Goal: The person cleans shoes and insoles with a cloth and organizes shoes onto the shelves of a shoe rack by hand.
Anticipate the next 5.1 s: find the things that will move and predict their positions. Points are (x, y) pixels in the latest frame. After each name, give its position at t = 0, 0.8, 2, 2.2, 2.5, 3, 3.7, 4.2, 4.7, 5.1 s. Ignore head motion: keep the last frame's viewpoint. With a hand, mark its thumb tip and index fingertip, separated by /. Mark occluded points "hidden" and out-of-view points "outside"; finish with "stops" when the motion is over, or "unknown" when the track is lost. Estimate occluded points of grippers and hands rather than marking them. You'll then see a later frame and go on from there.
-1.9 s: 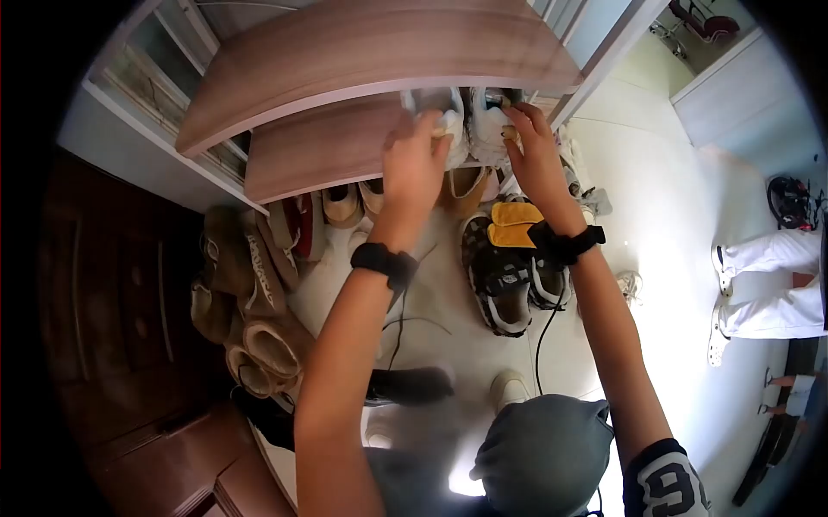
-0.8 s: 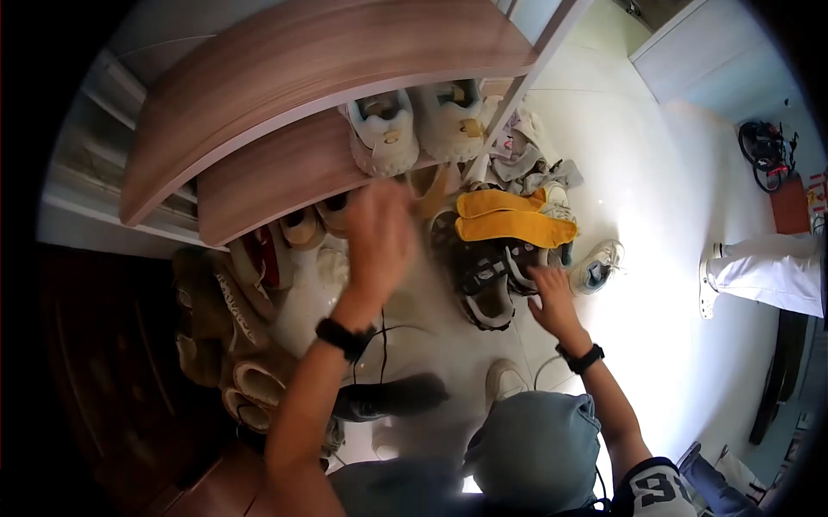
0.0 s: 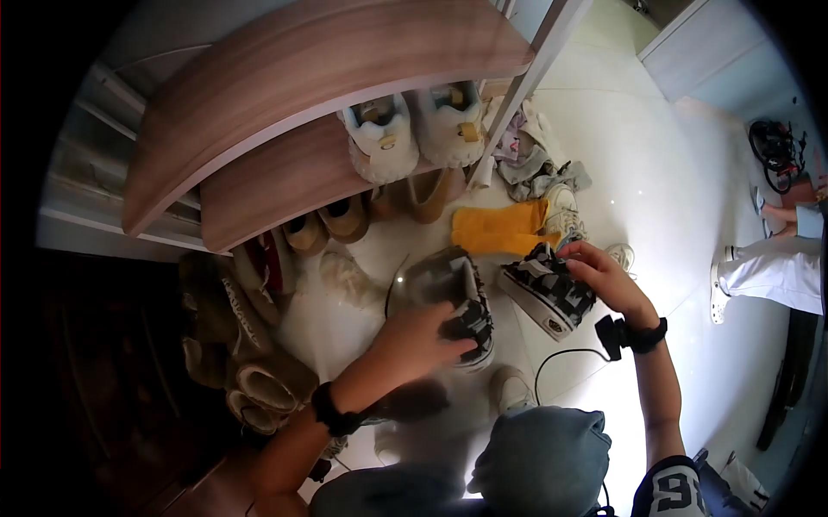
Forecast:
black checkered sneaker: (453, 305) (225, 259) (237, 202) (231, 206) (244, 197) (248, 191) (230, 190) (198, 329) (252, 409) (318, 377)
black checkered sneaker: (547, 290) (229, 442) (284, 165) (284, 162) (303, 151) (316, 151) (311, 167) (277, 328) (316, 399) (388, 354)
white sneaker with blue lining: (563, 217) (563, 217) (563, 217) (563, 217) (563, 217) (563, 217) (563, 217) (563, 217) (555, 250) (586, 264)
white sneaker with blue lining: (621, 258) (621, 258) (621, 258) (621, 258) (621, 258) (621, 258) (621, 258) (621, 258) (581, 290) (613, 269)
left hand: (473, 349)/(449, 322) (262, 350)/(241, 333) (257, 228)/(225, 219) (250, 231)/(220, 226) (256, 215)/(228, 203) (261, 212)/(236, 192) (315, 207)/(288, 159) (307, 384)/(264, 342) (359, 434)/(330, 402) (428, 395)/(406, 362)
right hand: (569, 267)/(562, 261) (378, 431)/(355, 429) (301, 207)/(271, 187) (288, 214)/(259, 197) (301, 207)/(278, 181) (334, 219)/(300, 187) (484, 283)/(483, 258) (569, 299)/(585, 265) (565, 287)/(577, 265) (648, 309)/(663, 259)

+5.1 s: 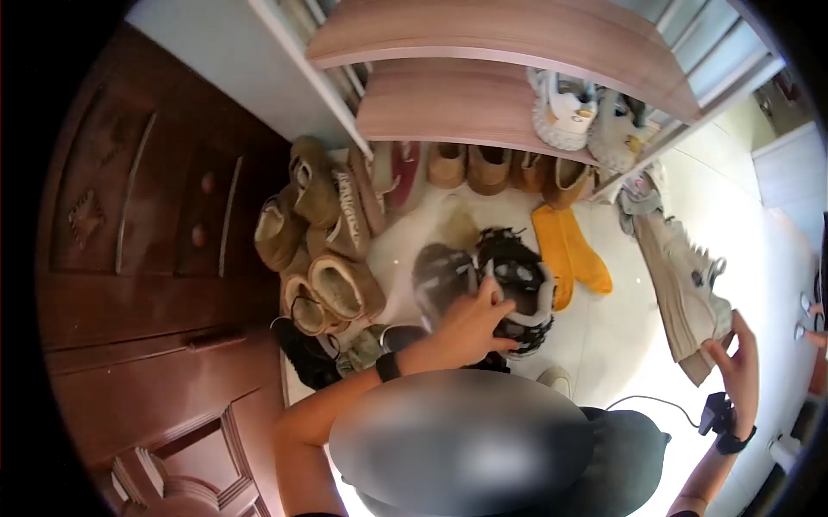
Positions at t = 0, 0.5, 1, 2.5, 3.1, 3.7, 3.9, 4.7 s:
black checkered sneaker: (444, 282) (442, 331) (439, 302) (445, 289) (439, 262) stops
black checkered sneaker: (515, 290) (527, 326) (526, 339) (514, 288) stops
white sneaker with blue lining: (675, 295) (427, 233) (347, 161) (414, 117) (414, 117) (424, 106) (452, 96) (449, 94)
white sneaker with blue lining: (705, 295) (566, 262) (491, 148) (503, 93) (512, 98) (510, 93) (510, 94) (504, 103)
left hand: (516, 349)/(509, 311) (515, 357)/(512, 321) (524, 346)/(521, 314) (495, 341)/(506, 313) (466, 312)/(482, 296) (447, 122)/(398, 86) (468, 103)/(440, 66) (374, 237)/(355, 217)
right hand: (709, 348)/(732, 314) (518, 298)/(522, 232) (404, 236)/(405, 197) (464, 118)/(458, 102) (505, 120)/(496, 98) (500, 118)/(491, 91) (492, 112)/(490, 90) (492, 220)/(473, 198)

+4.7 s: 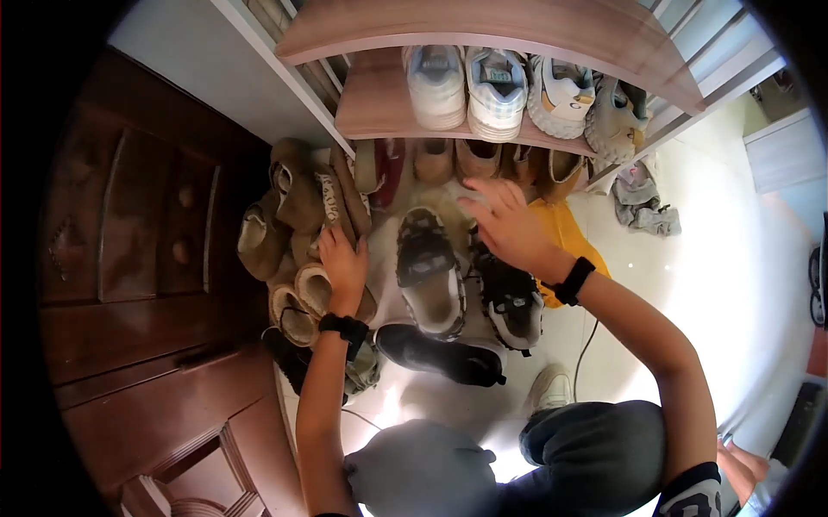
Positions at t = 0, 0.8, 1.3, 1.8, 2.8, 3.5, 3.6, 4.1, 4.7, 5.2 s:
brown leopard-pattern sneaker: (326, 200) (325, 207) (371, 281) (528, 250) (573, 268) (545, 277) (533, 275) (496, 276) (375, 223) (376, 102)
brown leopard-pattern sneaker: (351, 191) (347, 227) (359, 363) (463, 284) (499, 294) (503, 281) (497, 280) (479, 333) (333, 235) (344, 87)
left hand: (361, 240)/(340, 221) (328, 225)/(306, 212) (339, 361)/(314, 298) (482, 349)/(459, 291) (494, 327)/(475, 305) (513, 301)/(486, 279) (509, 300)/(484, 274) (481, 322)/(483, 309) (374, 291)/(339, 264) (373, 114)/(326, 97)
right hand: (487, 219)/(466, 197) (496, 256)/(481, 232) (435, 300)/(429, 282) (535, 298)/(542, 253) (583, 301)/(592, 283) (553, 345)/(565, 293) (543, 343)/(556, 291) (509, 357)/(506, 309) (514, 333)/(502, 305) (503, 348)/(493, 331)

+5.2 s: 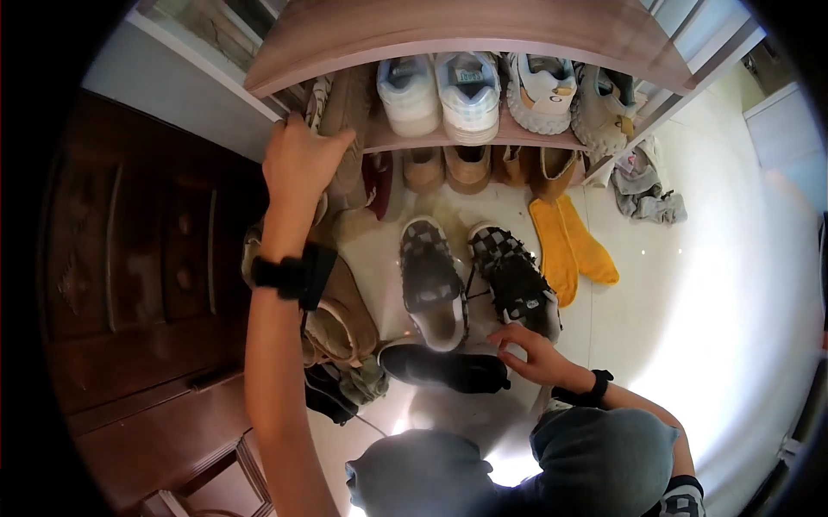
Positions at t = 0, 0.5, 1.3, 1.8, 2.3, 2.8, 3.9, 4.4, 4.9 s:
brown leopard-pattern sneaker: (347, 123) (359, 106) stops
left hand: (347, 134)/(302, 122) (367, 91)/(312, 74) (321, 122)/(298, 139) (339, 150)/(309, 142) (481, 128)/(473, 81) (474, 118)/(456, 86) (476, 126)/(468, 88) (478, 121)/(466, 88) (470, 98)/(445, 73)
right hand: (503, 354)/(491, 339) (497, 355)/(487, 343) (497, 361)/(487, 350) (496, 362)/(488, 353) (606, 163)/(616, 122) (556, 117)/(569, 91) (575, 120)/(594, 79) (543, 129)/(542, 88) (550, 184)/(548, 145)

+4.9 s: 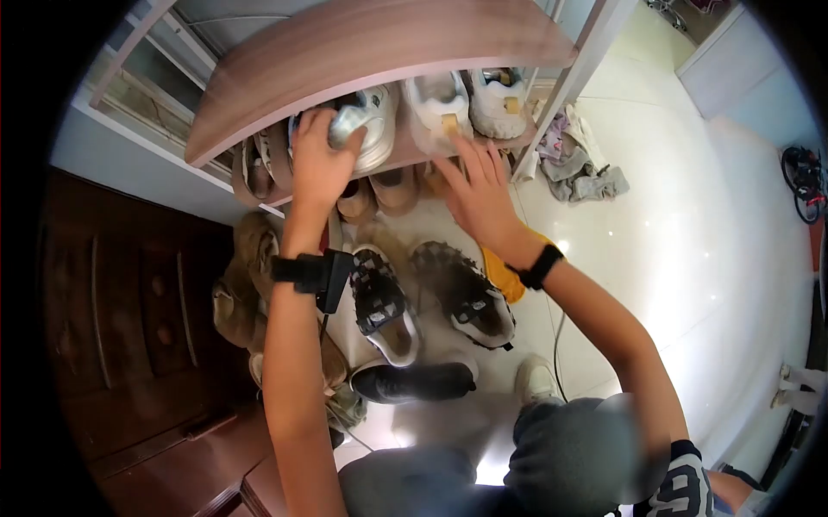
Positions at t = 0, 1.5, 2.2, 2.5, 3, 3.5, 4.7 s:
black checkered sneaker: (464, 295) (488, 299) (494, 274) stops
white sneaker with blue lining: (362, 128) (239, 406) (256, 382) (297, 343) (352, 282) (328, 273) (386, 296)
pale green cloth: (344, 408) (344, 408) (338, 410) (320, 246) (349, 325) (368, 331) (369, 327)
left hand: (363, 131)/(341, 114) (229, 468)/(229, 447) (260, 445)/(252, 430) (290, 409)/(285, 415) (341, 354)/(336, 365) (335, 336)/(331, 331) (336, 336)/(339, 345)
right hand: (456, 189)/(440, 154) (458, 257)/(444, 236) (350, 398)/(341, 398) (346, 260)/(344, 246) (359, 391)/(364, 378) (387, 384)/(388, 379) (381, 402)/(375, 383)

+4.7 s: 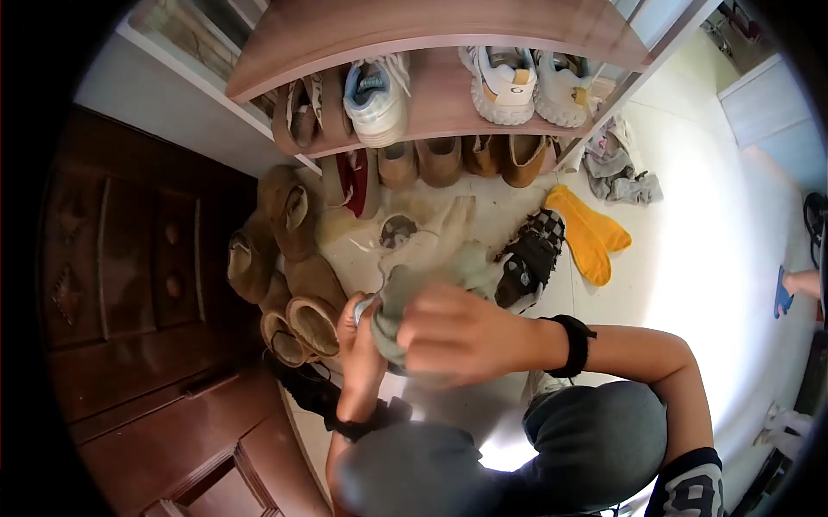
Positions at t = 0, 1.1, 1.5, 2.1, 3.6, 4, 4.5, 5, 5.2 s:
white sneaker with blue lining: (427, 265) (387, 231) (402, 238) (453, 169) hidden (434, 81) stops
pale green cloth: (427, 295) (476, 239) (500, 226) (482, 292) (579, 110) (581, 146) (509, 265) (482, 270) (484, 268)
left hand: (374, 301)/(375, 311) (342, 288)/(370, 260) (354, 298)/(359, 266) (443, 226)/(422, 225) (516, 95)/(506, 73) (439, 140)/(450, 96) (263, 289)/(244, 280) (317, 332)/(290, 321) (310, 326)/(283, 314)
right hand: (425, 378)/(428, 357) (471, 215)/(475, 202) (499, 194)/(498, 183) (475, 268)/(471, 249) (565, 117)/(578, 73) (580, 132)/(589, 91) (510, 258)/(497, 250) (426, 297)/(411, 271) (433, 286)/(420, 274)

